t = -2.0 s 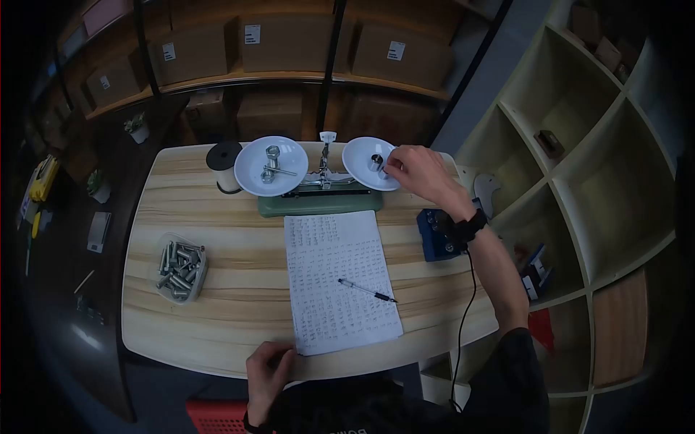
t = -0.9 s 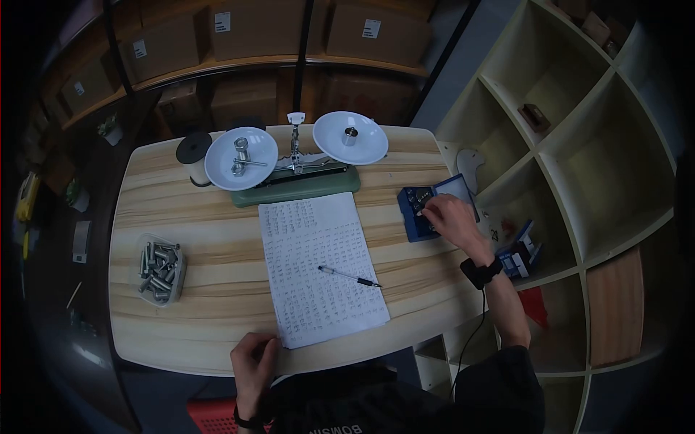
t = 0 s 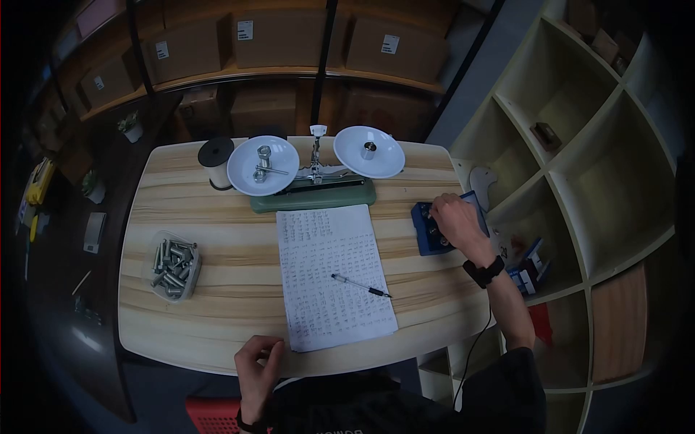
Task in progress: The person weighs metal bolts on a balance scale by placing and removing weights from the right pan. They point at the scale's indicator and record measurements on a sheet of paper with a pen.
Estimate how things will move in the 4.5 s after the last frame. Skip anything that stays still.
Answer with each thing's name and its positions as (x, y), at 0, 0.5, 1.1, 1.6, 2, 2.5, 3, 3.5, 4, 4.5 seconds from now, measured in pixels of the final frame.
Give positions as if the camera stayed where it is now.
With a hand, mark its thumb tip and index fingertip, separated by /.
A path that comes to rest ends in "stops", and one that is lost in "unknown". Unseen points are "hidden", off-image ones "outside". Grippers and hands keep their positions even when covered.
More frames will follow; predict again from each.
small steel calibration weight: (431, 213) (374, 159) stops
left hand: (279, 344)/(278, 342) (274, 348)/(274, 346) (275, 341)/(275, 340) (279, 340)/(278, 338) (301, 294)/(294, 271) (311, 216)/(279, 189) (336, 213)/(302, 189) (370, 210)/(334, 186) (368, 208)/(334, 179) (357, 203)/(325, 179)
right hand: (435, 213)/(439, 212) (379, 153)/(386, 152) (377, 154)/(385, 154) (396, 162)/(403, 162) (407, 241)/(414, 241) (410, 335)/(414, 336) (404, 334)/(408, 337) stops

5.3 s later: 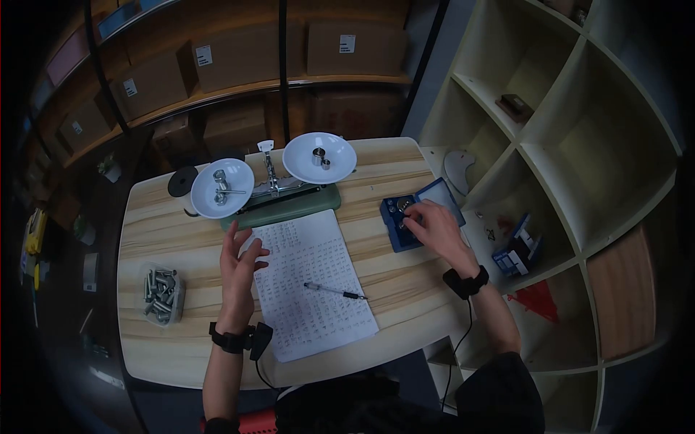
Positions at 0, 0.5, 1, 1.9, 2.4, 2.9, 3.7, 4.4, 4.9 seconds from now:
tiny steel calibration weight: (389, 203) (390, 201) (372, 146) (330, 158) stops
left hand: (258, 241)/(236, 223) (243, 311)/(228, 290) (259, 330)/(250, 312) (245, 337)/(245, 327) (253, 295)/(243, 269) (272, 229)/(243, 208) unknown
right hand: (409, 221)/(411, 217) (394, 202)/(399, 201) (379, 144)/(386, 145) (334, 151)/(338, 150) (397, 193)/(398, 192) (404, 315)/(406, 314) stops

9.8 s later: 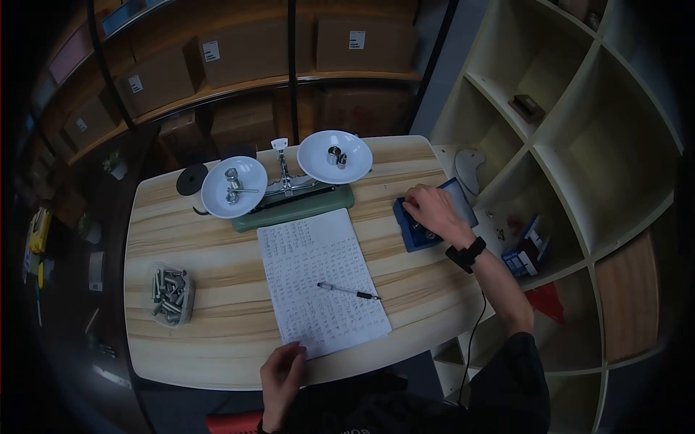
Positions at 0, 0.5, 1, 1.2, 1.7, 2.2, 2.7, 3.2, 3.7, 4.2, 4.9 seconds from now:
small steel calibration weight: (405, 206) (408, 207) (331, 164) (330, 163) (332, 173) stops
left hand: (301, 358)/(297, 345) (300, 357)/(299, 351) (299, 363)/(298, 357) (298, 366)/(298, 360) (298, 362)/(298, 357) (297, 360)/(298, 354) (279, 303)/(267, 277) (286, 233)/(255, 207) (284, 227)/(253, 203) stops
right hand: (409, 204)/(412, 201) (410, 205)/(416, 204) (334, 161)/(343, 160) (336, 160)/(343, 158) (340, 153)/(351, 155) (382, 193)/(393, 198) (399, 312)/(406, 315) (400, 327)/(404, 332) stops

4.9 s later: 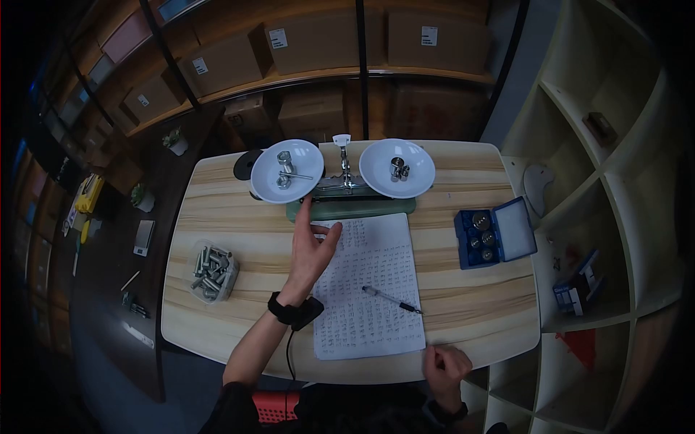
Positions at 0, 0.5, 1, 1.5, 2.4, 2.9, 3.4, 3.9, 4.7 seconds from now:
right hand: (432, 348)/(435, 354) (433, 348)/(435, 354) (432, 348)/(435, 354) (431, 348)/(435, 354) (432, 348)/(435, 354) (432, 348)/(435, 354) (433, 346)/(438, 350) (452, 259)/(455, 250) (410, 168)/(410, 164)

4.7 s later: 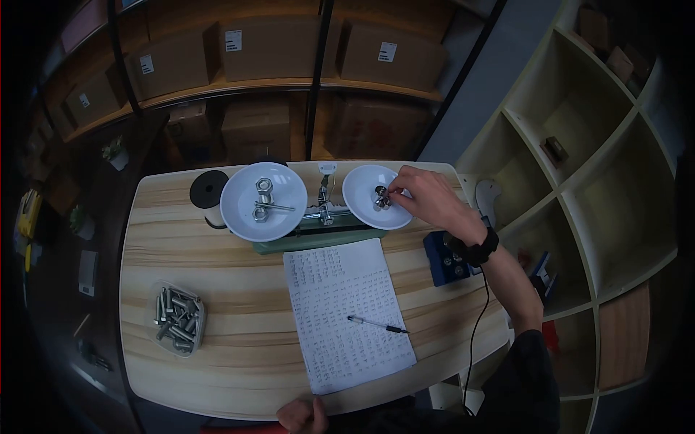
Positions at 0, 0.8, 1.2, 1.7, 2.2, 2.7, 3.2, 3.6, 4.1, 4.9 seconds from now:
tiny steel calibration weight: (388, 196) (387, 197) (427, 191) (445, 243) (437, 237) stops
left hand: (297, 375)/(293, 396) (291, 378)/(289, 398) (305, 379)/(301, 398) (326, 385)/(322, 402) (322, 387)/(318, 403) (318, 388)/(315, 404) (318, 393)/(315, 408) (305, 361)/(303, 358) (332, 271)/(296, 235) (334, 263)/(292, 233)
right hand: (396, 197)/(394, 192) (395, 195)/(393, 192) (435, 191)/(437, 190) (451, 245)/(453, 243) (445, 235)/(447, 234) (443, 235)/(446, 234) (459, 248)/(461, 246) (443, 348)/(445, 347) (435, 352)/(437, 352) (432, 353)/(435, 354)

